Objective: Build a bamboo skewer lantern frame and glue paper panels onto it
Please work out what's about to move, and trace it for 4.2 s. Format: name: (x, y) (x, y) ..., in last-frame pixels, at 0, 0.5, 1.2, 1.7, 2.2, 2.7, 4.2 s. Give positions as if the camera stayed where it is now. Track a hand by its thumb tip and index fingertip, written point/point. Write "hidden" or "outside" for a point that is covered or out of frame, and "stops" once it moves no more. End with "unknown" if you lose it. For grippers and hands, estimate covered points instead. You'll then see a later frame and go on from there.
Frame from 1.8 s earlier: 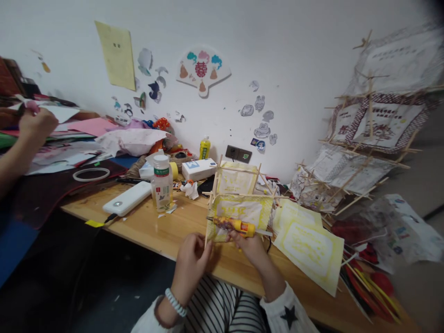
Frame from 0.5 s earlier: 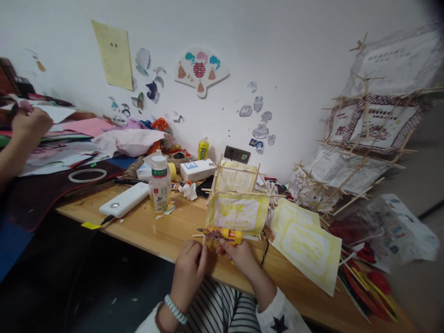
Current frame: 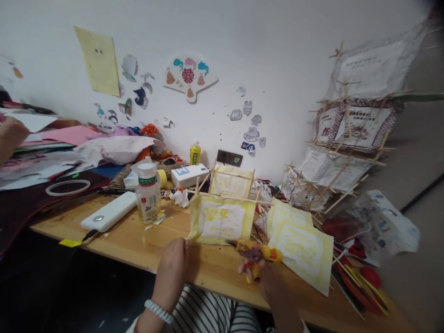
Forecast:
yellow hot glue gun: (246, 248) (280, 253) (274, 245) (251, 239) (254, 245) (252, 270) hidden
left hand: (188, 243)/(189, 254) (191, 225)/(188, 229) (234, 234)/(227, 241) (225, 243)/(227, 251) stops

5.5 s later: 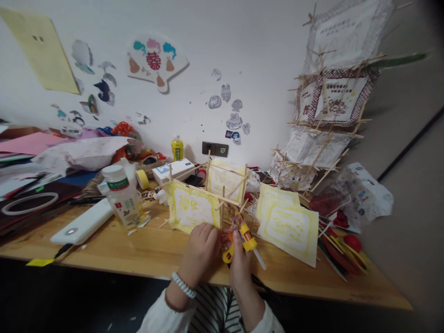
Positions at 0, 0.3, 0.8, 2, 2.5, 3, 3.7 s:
yellow hot glue gun: (243, 233) (242, 236) (239, 245) (237, 239) (239, 239) (248, 255) (252, 250)
left hand: (219, 236)/(220, 242) (204, 222)/(205, 215) (212, 211)/(226, 214) (225, 218)/(226, 220) stops
right hand: (234, 232)/(230, 229) (230, 234)/(229, 231) (226, 240)/(229, 235) (223, 235)/(224, 231) (228, 230)/(229, 234) (242, 258)/(243, 249) (242, 251)/(244, 246)

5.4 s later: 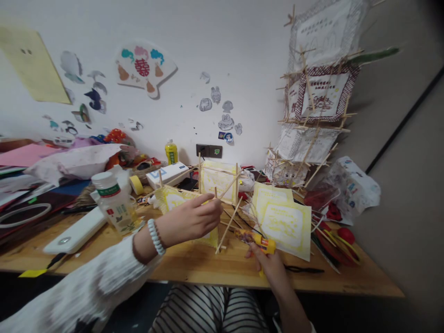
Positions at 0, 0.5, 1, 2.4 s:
yellow hot glue gun: (258, 241) (232, 236) (228, 234) (285, 236)
left hand: (218, 217)/(216, 218) (218, 218)/(216, 219) (219, 218)/(216, 218) (220, 203)/(234, 187)
right hand: (250, 243)/(249, 249) (220, 239)/(230, 228) (218, 235)/(225, 230) (271, 233)/(269, 236)

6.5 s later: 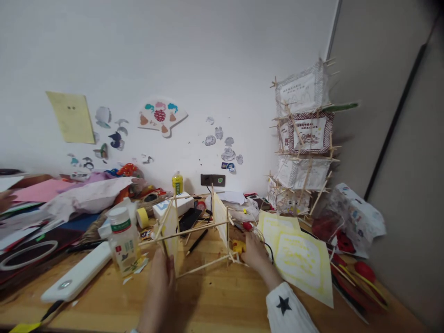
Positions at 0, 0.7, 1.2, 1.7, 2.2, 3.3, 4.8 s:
yellow hot glue gun: (239, 246) (227, 258) stops
bamboo skewer lantern frame with yellow panels: (196, 231) (188, 238) (179, 237) (179, 237) (179, 237) (179, 237) (188, 229)
yellow-bordered paper panel: (301, 263) (299, 260) (183, 328) (203, 297) (182, 291) (195, 255) (192, 257)
left hand: (177, 254)/(172, 249) (165, 273)/(159, 256) (192, 276)/(214, 274) (165, 310)/(173, 287) (172, 250)/(168, 259) (170, 240)/(160, 257) (171, 235)/(170, 243)
right hand: (244, 249)/(241, 235) (318, 258)/(328, 252) unknown

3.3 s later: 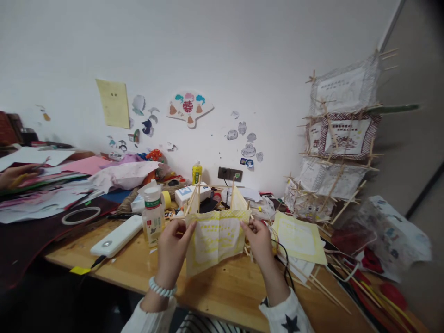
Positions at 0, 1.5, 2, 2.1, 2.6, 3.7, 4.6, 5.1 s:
bamboo skewer lantern frame with yellow panels: (216, 215) (218, 214) (220, 208) (219, 208) (218, 207) (223, 208) (226, 208) (233, 207)
left hand: (197, 222)/(187, 235) (196, 218)/(193, 224) (201, 214)/(199, 220) (202, 214)/(198, 220) (197, 212)/(190, 215) (196, 215)/(190, 217) (194, 214)/(188, 217) (196, 215)/(187, 215)
right hand: (241, 222)/(244, 231) (240, 222)/(240, 219) (249, 210)/(252, 210) (248, 210)/(251, 210) (249, 208)/(255, 210) (247, 210)/(250, 207) stops

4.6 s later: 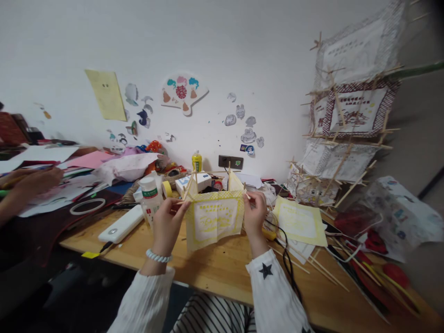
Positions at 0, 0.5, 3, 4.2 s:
yellow hot glue gun: (268, 231) (268, 231) (227, 233) (244, 231)
bamboo skewer lantern frame with yellow panels: (214, 194) (214, 193) (221, 207) (219, 206)
yellow-bordered paper panel: (215, 219) (216, 220) (216, 258) (220, 263)
left hand: (189, 202)/(184, 205) (190, 202)/(183, 202) (200, 243)/(201, 238) (200, 243)/(201, 239)
right hand: (246, 195)/(245, 196) (246, 195)/(245, 195) (220, 236)/(221, 232) (235, 233)/(235, 234)

